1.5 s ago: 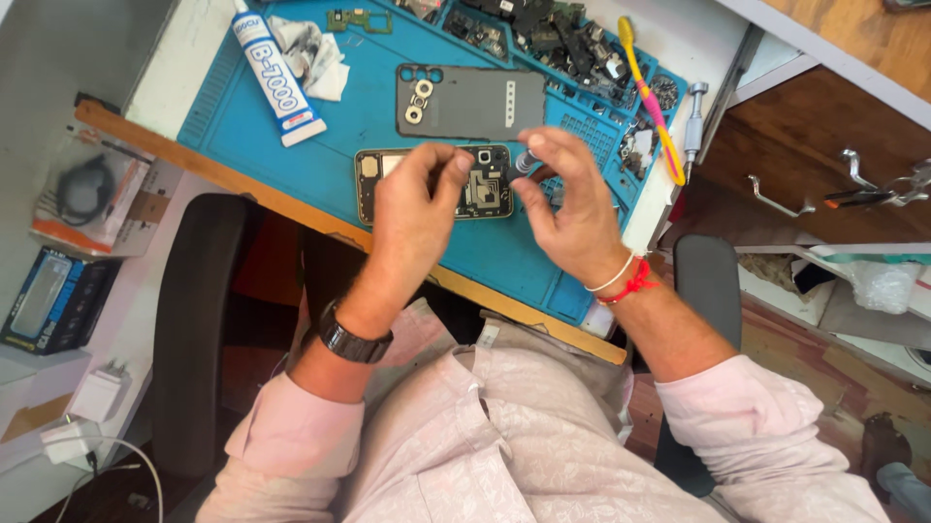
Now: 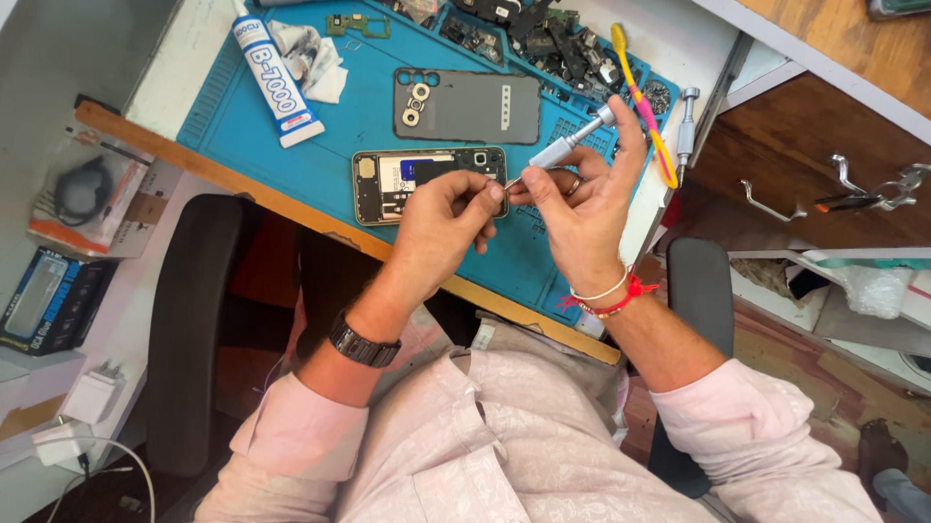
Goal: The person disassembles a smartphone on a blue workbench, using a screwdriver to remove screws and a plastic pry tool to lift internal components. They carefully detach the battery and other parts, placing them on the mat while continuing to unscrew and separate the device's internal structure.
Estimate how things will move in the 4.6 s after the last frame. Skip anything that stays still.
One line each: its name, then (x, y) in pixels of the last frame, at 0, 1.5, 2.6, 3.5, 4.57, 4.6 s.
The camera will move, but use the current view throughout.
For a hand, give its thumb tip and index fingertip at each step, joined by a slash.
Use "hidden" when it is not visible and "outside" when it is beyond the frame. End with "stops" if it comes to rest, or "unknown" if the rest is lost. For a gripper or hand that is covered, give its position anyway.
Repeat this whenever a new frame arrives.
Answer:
silver-blue precision screwdriver: (564, 147) (527, 192) (515, 190) (514, 194) (666, 94) (665, 96)
left hand: (498, 190)/(500, 199) (391, 134)/(419, 129) (431, 131)/(418, 115) (490, 227)/(490, 212) (502, 231)/(501, 206) (501, 230)/(501, 206)
right hand: (532, 172)/(614, 102) (521, 206)/(541, 166) (512, 203)/(524, 175) (511, 206)/(529, 176) (664, 104)/(673, 94) (665, 103)/(672, 94)

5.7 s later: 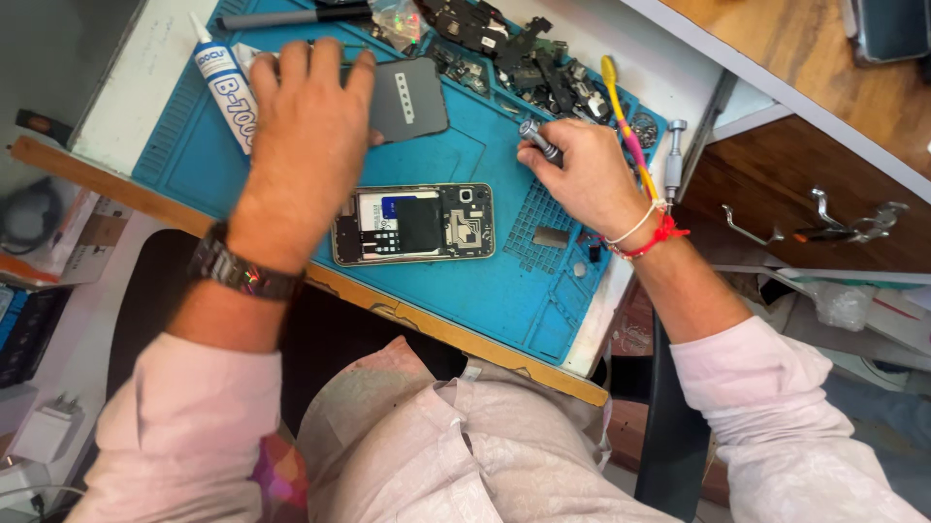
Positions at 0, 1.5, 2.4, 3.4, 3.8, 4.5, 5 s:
silver-blue precision screwdriver: (543, 142) (542, 93) (481, 198) (440, 266) (439, 259) (435, 270) (438, 262)
dark gray phone back cover: (387, 102) (353, 120) stops
left hand: (382, 136)/(368, 58) (409, 246)/(406, 226) (428, 280)/(423, 255) (425, 281)/(421, 255) (411, 202)/(407, 200) (493, 169)/(493, 164) (499, 147)/(487, 138)
right hand: (524, 154)/(536, 149) (522, 114)/(582, 58) (459, 229)/(502, 161) (448, 271)/(435, 256) (445, 275)/(438, 253) (437, 284)/(417, 278) (437, 281)/(423, 270)

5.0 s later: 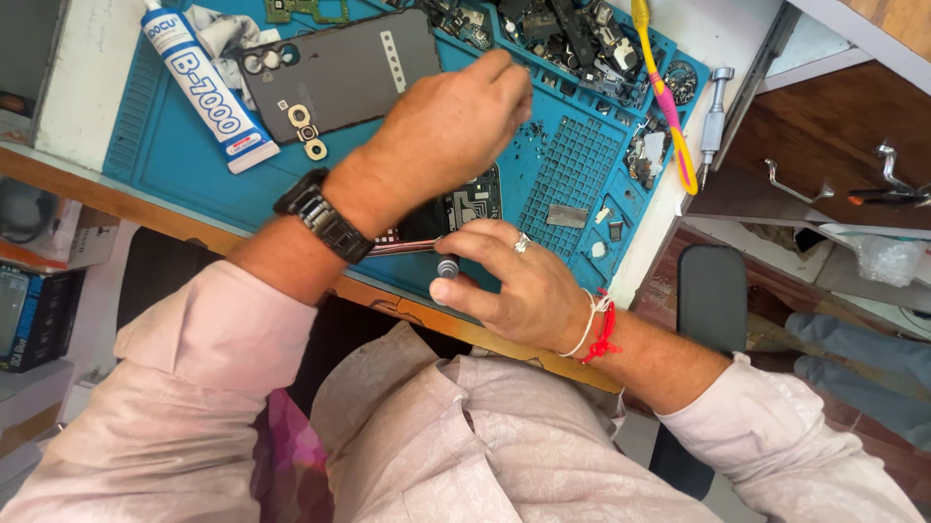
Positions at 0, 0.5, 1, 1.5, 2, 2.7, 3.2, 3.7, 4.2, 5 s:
silver-blue precision screwdriver: (448, 267) (448, 263) (452, 259) (545, 180) (578, 258) (574, 265) (564, 261) (524, 182) (479, 216) (470, 213)
left hand: (523, 113)/(508, 102) (508, 99)/(499, 87) (498, 107)/(494, 104) (462, 111)/(450, 104) (492, 298)/(498, 302) (488, 290)/(496, 296) (484, 279)/(493, 285) (386, 226)/(349, 179) (390, 227)/(357, 181) (387, 223)/(376, 191)
right hand: (448, 284)/(430, 284) (451, 283)/(428, 280) (451, 277)/(431, 272) (507, 217)/(579, 152) (540, 281)/(645, 215) (538, 286)/(643, 237) (532, 284)/(630, 231) (504, 209)/(568, 156) (490, 217)/(490, 205) (475, 224)/(476, 211)

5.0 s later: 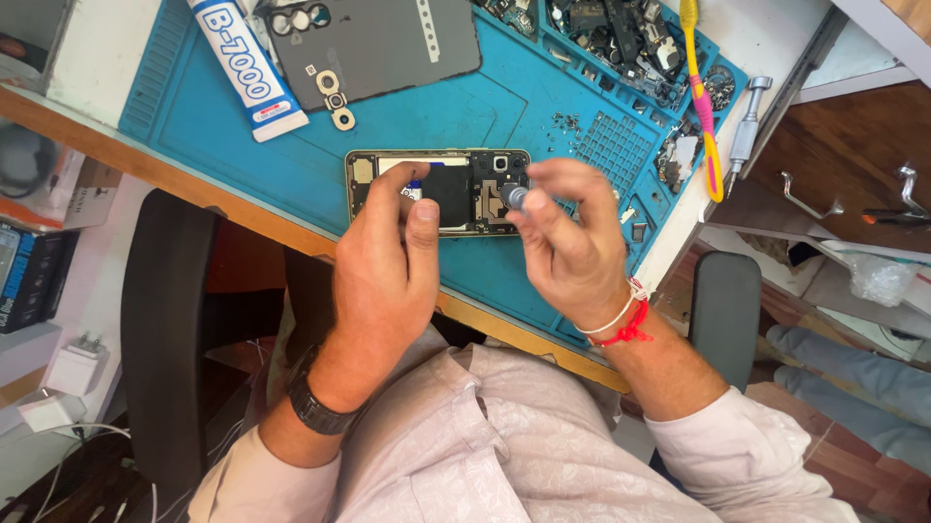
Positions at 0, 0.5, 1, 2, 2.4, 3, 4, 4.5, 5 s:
silver-blue precision screwdriver: (515, 196) (520, 202) (531, 197) (714, 125) (718, 119) (708, 143) (692, 156) (674, 167) (661, 170)
left hand: (430, 199)/(419, 165) (502, 133)/(495, 126) (530, 121)/(535, 111) (540, 108)/(554, 96) (568, 143)/(568, 139) (578, 169)/(576, 169) (556, 186)/(573, 205) (554, 188)/(565, 215) (550, 188)/(559, 217)
right hand: (512, 209)/(529, 194) (521, 210)/(531, 198) (524, 204)/(556, 188) (712, 129)/(791, 91) (714, 125)/(792, 86) (708, 148)/(781, 104) (641, 181)/(793, 121) (616, 191)/(776, 141) (604, 194)/(755, 143)

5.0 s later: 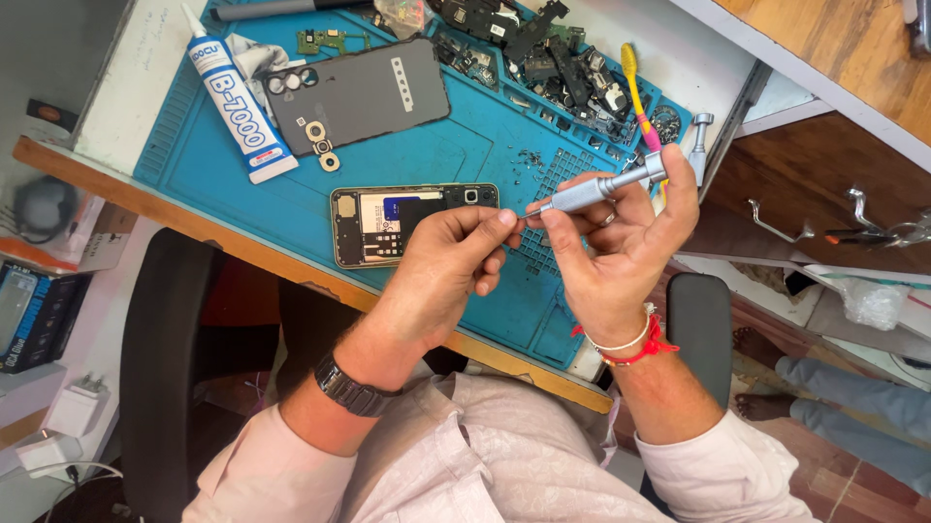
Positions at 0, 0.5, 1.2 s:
silver-blue precision screwdriver: (596, 190) (585, 174) (536, 180)
left hand: (506, 212)/(518, 237) (444, 186)/(466, 193) (372, 183)/(361, 158)
right hand: (554, 215)/(665, 162) (546, 203)/(646, 142) (519, 205)/(579, 150)

